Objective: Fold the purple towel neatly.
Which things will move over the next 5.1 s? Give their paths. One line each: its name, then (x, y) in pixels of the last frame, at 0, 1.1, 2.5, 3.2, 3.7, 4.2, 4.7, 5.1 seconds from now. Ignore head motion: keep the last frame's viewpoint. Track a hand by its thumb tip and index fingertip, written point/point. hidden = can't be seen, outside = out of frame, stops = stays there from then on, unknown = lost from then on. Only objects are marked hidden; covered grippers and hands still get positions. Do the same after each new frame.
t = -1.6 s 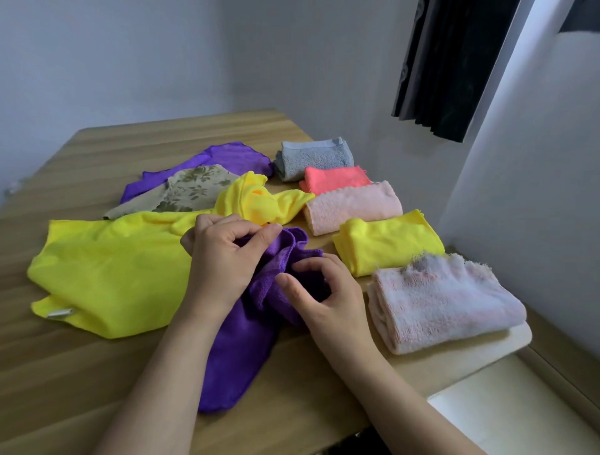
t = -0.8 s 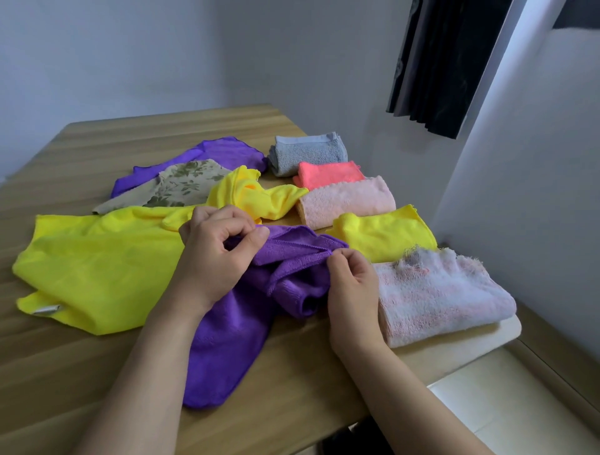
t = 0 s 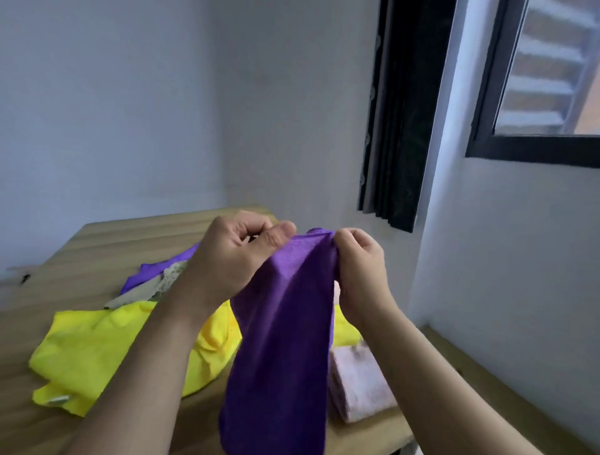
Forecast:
purple towel: (284, 338) (364, 317) (269, 432) (257, 389) (255, 391) (235, 340) (269, 423) (267, 416)
left hand: (296, 224)/(259, 253) (284, 112)/(274, 135) outside (205, 359)/(205, 358) (216, 346)/(208, 355) (200, 329)/(196, 316) outside/(242, 434) outside/(240, 444)
right hand: (333, 242)/(338, 250) (480, 162)/(447, 147) (352, 412)/(335, 418) (288, 335)/(277, 322) (268, 353)/(273, 341) (280, 306)/(271, 295) (313, 394)/(285, 383) outside/(284, 445)

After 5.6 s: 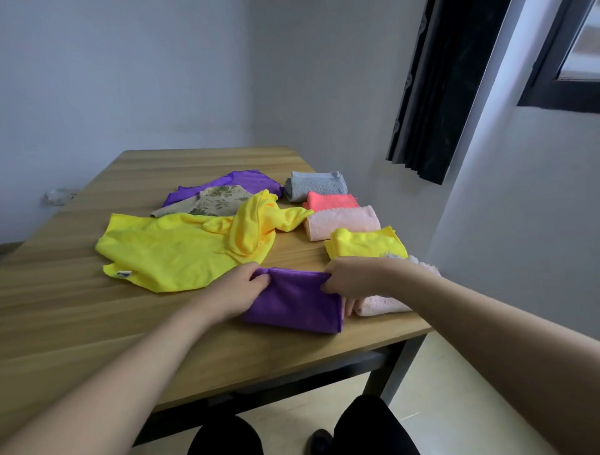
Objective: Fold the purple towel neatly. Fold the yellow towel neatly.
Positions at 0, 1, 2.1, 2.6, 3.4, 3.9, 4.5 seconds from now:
purple towel: (295, 300) (307, 304) (307, 304) (307, 304) (307, 304) (307, 304) hidden
yellow towel: (260, 223) (260, 223) (246, 221) (248, 222) (248, 225) (272, 193) (291, 106)
left hand: (270, 273)/(262, 286) (257, 254)/(252, 259) (235, 238)/(237, 233) (227, 216)/(227, 208) (219, 193)/(225, 214) (233, 128)/(229, 136) outside
right hand: (331, 286)/(331, 301) (310, 253)/(297, 254) (263, 223)/(258, 216) (269, 209)/(269, 205) (267, 221)/(269, 218) (318, 163)/(318, 162) (385, 82)/(371, 79)

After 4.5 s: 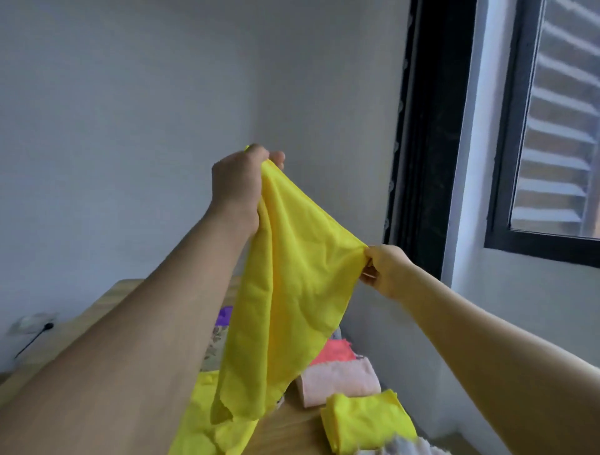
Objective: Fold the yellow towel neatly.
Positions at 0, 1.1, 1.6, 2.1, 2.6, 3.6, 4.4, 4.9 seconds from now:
yellow towel: (286, 286) (337, 318) (372, 297) (340, 322) (375, 313) (412, 283) (404, 289) (414, 295)
left hand: (272, 157)/(287, 161) outside outside outside (367, 59)/(324, 48) (437, 96)/outside (365, 112)/(365, 134) (350, 88)/(331, 106)
right hand: (368, 259)/(356, 257) (442, 240)/(332, 258) (436, 284)/(400, 273) (368, 304)/(353, 307) (495, 125)/(461, 134) (461, 63)/(429, 107) (475, 137)/(446, 145) (476, 123)/(467, 121)

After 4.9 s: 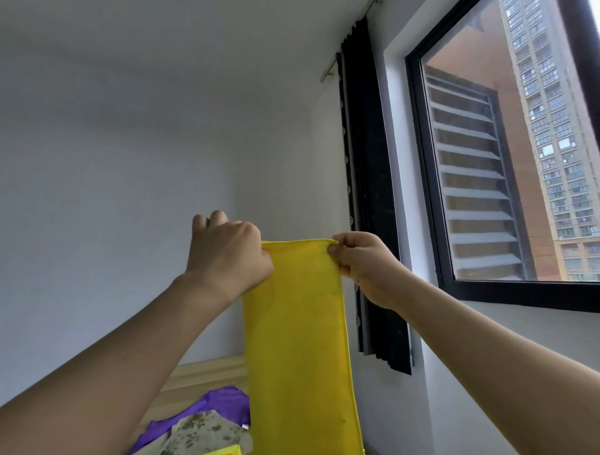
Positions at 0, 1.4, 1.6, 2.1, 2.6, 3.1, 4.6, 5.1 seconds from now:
yellow towel: (300, 349) (231, 339) (235, 338) outside outside outside outside outside
left hand: (257, 245)/(246, 257) (220, 284)/(215, 286) (217, 295)/(213, 296) outside outside outside outside outside
right hand: (327, 249)/(321, 250) (271, 293)/(266, 291) (272, 303)/(266, 302) outside (277, 435)/(272, 437) outside outside outside/(258, 445)

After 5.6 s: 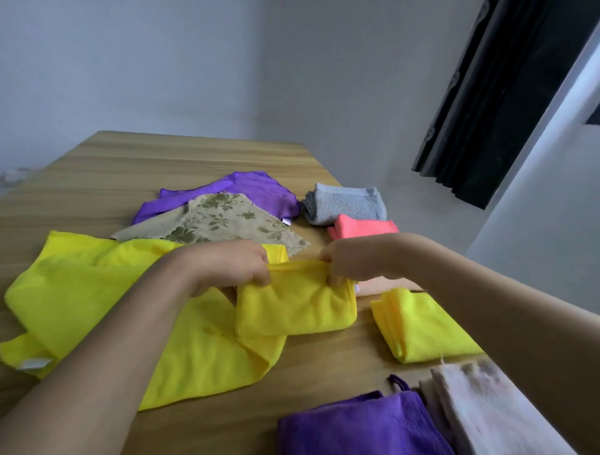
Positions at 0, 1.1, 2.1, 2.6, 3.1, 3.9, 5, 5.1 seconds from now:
yellow towel: (296, 300) (332, 346) stops
yellow towel: (103, 302) (124, 306) (199, 249) (211, 284) (234, 292) (233, 293) (254, 203) (280, 164)
left hand: (263, 283)/(264, 281) (268, 307)/(245, 312) (183, 130)/(178, 153) (244, 174)/(227, 198) (275, 211)/(298, 198) (274, 221)/(272, 211) (253, 3)/outside outside
right hand: (330, 278)/(329, 279) (278, 263)/(277, 260) (311, 179)/(308, 195) (295, 224)/(306, 237) (301, 229)/(306, 225) (294, 225)/(291, 224) (365, 52)/(371, 50) outside

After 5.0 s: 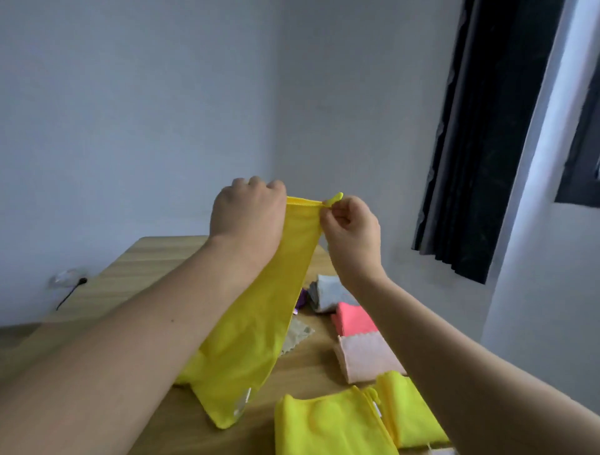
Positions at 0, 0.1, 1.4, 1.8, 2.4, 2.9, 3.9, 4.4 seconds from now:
yellow towel: (258, 314) (271, 294) (348, 266) (293, 266) (289, 406) (267, 383) (256, 359) (275, 348)
left hand: (257, 198)/(267, 190) (262, 170)/(275, 162) (300, 92)/(303, 86) (273, 203)/(276, 199) (247, 392)/(251, 394) (229, 346)/(230, 344) (239, 313)/(235, 303) (246, 293)/(251, 298)
right hand: (326, 210)/(327, 213) (345, 181)/(347, 173) (406, 135)/(399, 110) (353, 214)/(342, 217) (319, 364)/(320, 361) (291, 334)/(283, 327) (284, 307)/(290, 300) (295, 292)/(301, 297)

